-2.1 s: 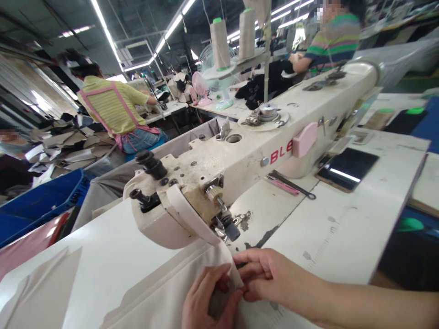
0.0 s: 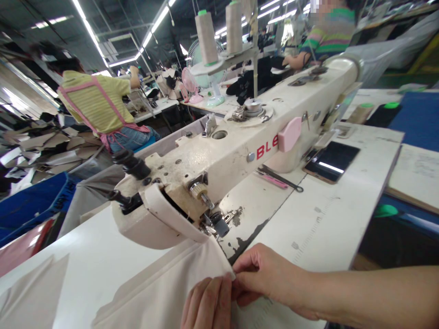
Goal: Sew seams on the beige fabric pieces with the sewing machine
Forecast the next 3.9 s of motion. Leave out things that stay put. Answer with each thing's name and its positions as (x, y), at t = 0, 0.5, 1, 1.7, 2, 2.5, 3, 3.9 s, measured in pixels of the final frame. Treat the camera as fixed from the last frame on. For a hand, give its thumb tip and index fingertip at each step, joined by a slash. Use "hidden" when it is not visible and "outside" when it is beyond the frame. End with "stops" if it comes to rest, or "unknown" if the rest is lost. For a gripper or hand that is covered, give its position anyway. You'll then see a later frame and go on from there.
beige fabric piece: (175, 288) (173, 289) (169, 293) (143, 299) (137, 295) (200, 282) (185, 288) (183, 287)
right hand: (235, 289)/(226, 299) (238, 289)/(229, 300) (231, 283)/(230, 286) (226, 266)/(211, 259) (228, 265)/(210, 251) (246, 315)/(215, 302) (223, 267)/(209, 271) (221, 259)/(221, 269)

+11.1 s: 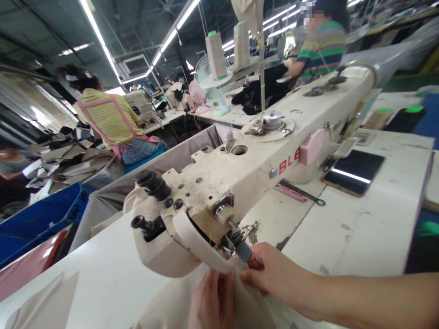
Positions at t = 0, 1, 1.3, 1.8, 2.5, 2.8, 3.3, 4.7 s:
beige fabric piece: (194, 303) (185, 312) (183, 312) (177, 308) (173, 323) (174, 318) (161, 314) (161, 314)
left hand: (228, 275)/(230, 275) (217, 261)/(215, 276) (218, 259)/(215, 274) (209, 253)/(212, 255) (226, 301)/(234, 295) (232, 303)/(239, 279) (218, 278)/(220, 269) (218, 274)/(223, 272)
right hand: (249, 283)/(248, 284) (247, 305)/(227, 279) (247, 302)/(230, 282) (243, 288)/(228, 278) (266, 327)/(233, 304) (264, 323)/(242, 308) (250, 295)/(236, 279) (251, 286)/(233, 273)

